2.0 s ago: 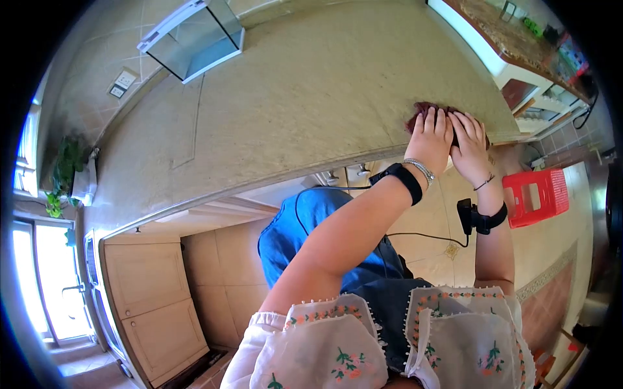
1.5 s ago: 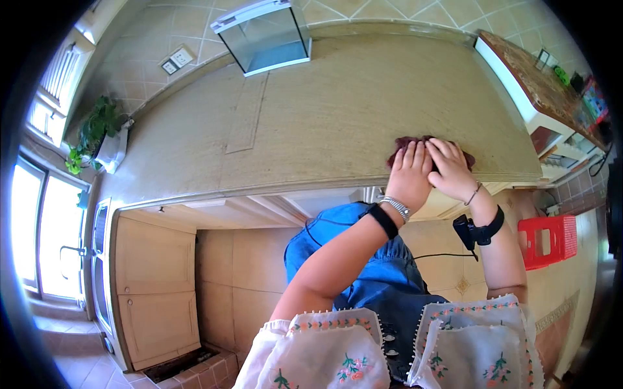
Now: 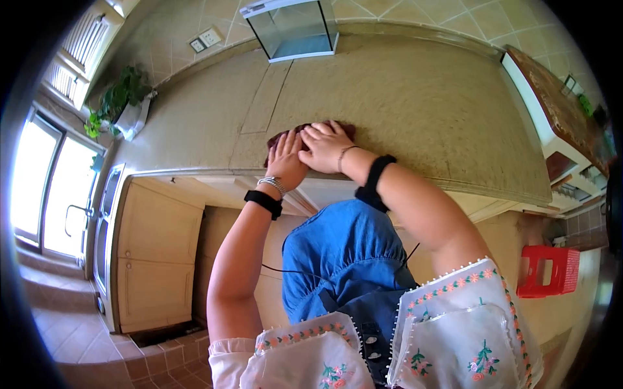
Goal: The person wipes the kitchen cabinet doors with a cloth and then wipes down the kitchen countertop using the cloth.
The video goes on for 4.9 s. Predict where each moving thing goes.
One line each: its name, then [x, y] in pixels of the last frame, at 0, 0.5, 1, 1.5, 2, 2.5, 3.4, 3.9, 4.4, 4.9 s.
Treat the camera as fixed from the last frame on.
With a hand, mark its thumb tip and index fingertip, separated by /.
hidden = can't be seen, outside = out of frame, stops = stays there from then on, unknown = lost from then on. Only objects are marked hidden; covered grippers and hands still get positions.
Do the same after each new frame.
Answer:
dark maroon cloth: [310, 141] [351, 151] [322, 136] [294, 117] [293, 130] [288, 142] [253, 123] [325, 143] [351, 137] [328, 99]
left hand: [308, 161]/[305, 133] [351, 177]/[346, 143] [319, 156]/[314, 126] [293, 129]/[287, 109] [297, 148]/[287, 126] [290, 159]/[282, 134] [258, 141]/[250, 123] [335, 170]/[322, 139] [354, 157]/[344, 128] [332, 114]/[325, 95]
right hand: [308, 154]/[311, 131] [351, 177]/[354, 142] [312, 156]/[322, 124] [279, 129]/[293, 105] [282, 149]/[295, 122] [271, 157]/[286, 129] [242, 140]/[255, 118] [323, 170]/[330, 136] [342, 158]/[350, 125] [320, 112]/[329, 91]

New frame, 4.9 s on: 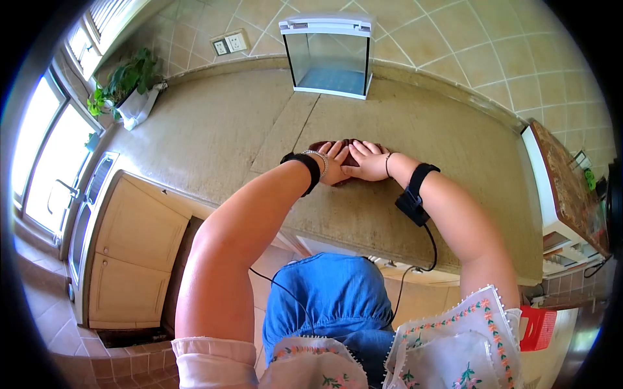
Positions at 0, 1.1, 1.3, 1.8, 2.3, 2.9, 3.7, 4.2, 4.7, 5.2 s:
dark maroon cloth: [349, 157] [370, 165] [400, 204] [414, 228] [412, 185] [404, 130] [452, 186] [461, 232] [459, 184] [452, 143]
left hand: [352, 176]/[347, 150] [376, 187]/[368, 161] [400, 229]/[395, 196] [412, 253]/[409, 218] [412, 209]/[407, 177] [408, 145]/[401, 125] [455, 208]/[449, 182] [457, 253]/[459, 221] [460, 205]/[457, 178] [458, 160]/[451, 140]
right hand: [340, 171]/[351, 145] [364, 181]/[374, 155] [391, 227]/[402, 193] [403, 253]/[416, 215] [402, 203]/[413, 174] [395, 137]/[406, 123] [446, 204]/[454, 180] [452, 250]/[465, 220] unknown

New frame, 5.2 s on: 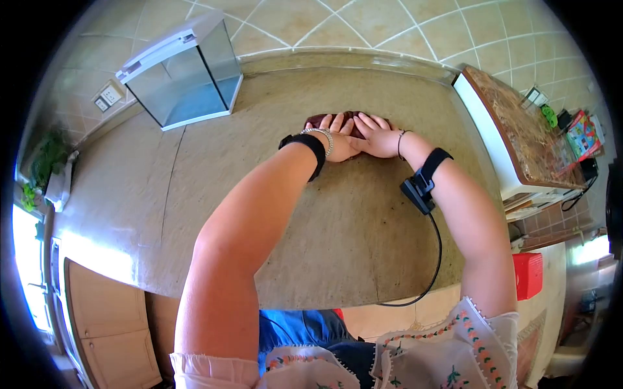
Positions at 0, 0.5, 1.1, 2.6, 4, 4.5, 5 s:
dark maroon cloth: [350, 127] [352, 123] [397, 205] hidden [451, 245] [433, 267] [392, 268]
left hand: [363, 148]/[351, 122] [360, 141]/[348, 118] [398, 230]/[391, 193] unknown

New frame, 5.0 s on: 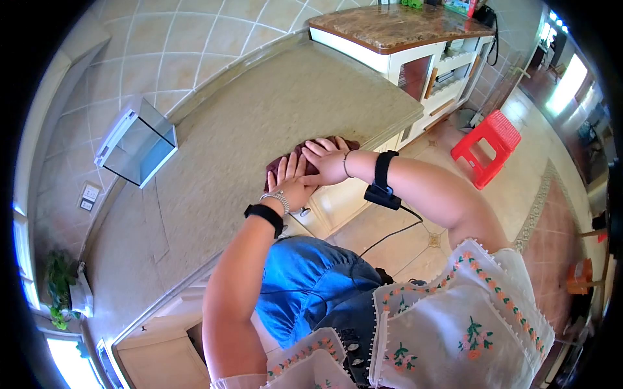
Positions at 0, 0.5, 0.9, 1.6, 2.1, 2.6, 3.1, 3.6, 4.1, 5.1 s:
dark maroon cloth: [309, 159] [232, 205] [198, 223] [223, 210] [285, 167] [239, 201] [177, 245] [188, 251] [238, 220] [200, 252]
left hand: [316, 185]/[300, 160] [241, 230]/[224, 206] [207, 240]/[191, 222] [241, 216]/[224, 200] [299, 183]/[282, 162] [242, 218]/[224, 198] [181, 264]/[169, 248] [196, 263]/[180, 245] [250, 232]/[234, 215] [211, 265]/[191, 255]

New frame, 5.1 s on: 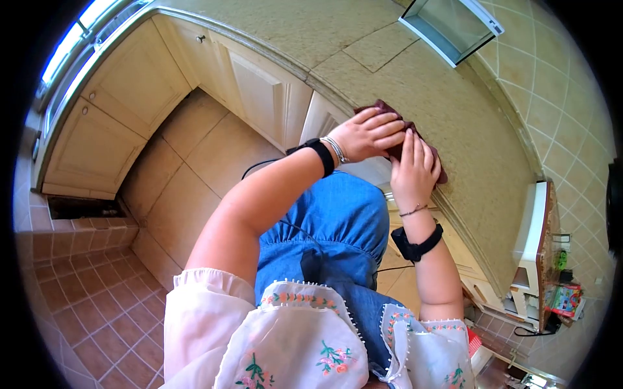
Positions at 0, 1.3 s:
dark maroon cloth: [402, 139] [314, 62]
left hand: [384, 150]/[401, 130] [288, 74]/[305, 50]
right hand: [392, 153]/[405, 128] [298, 76]/[313, 54]

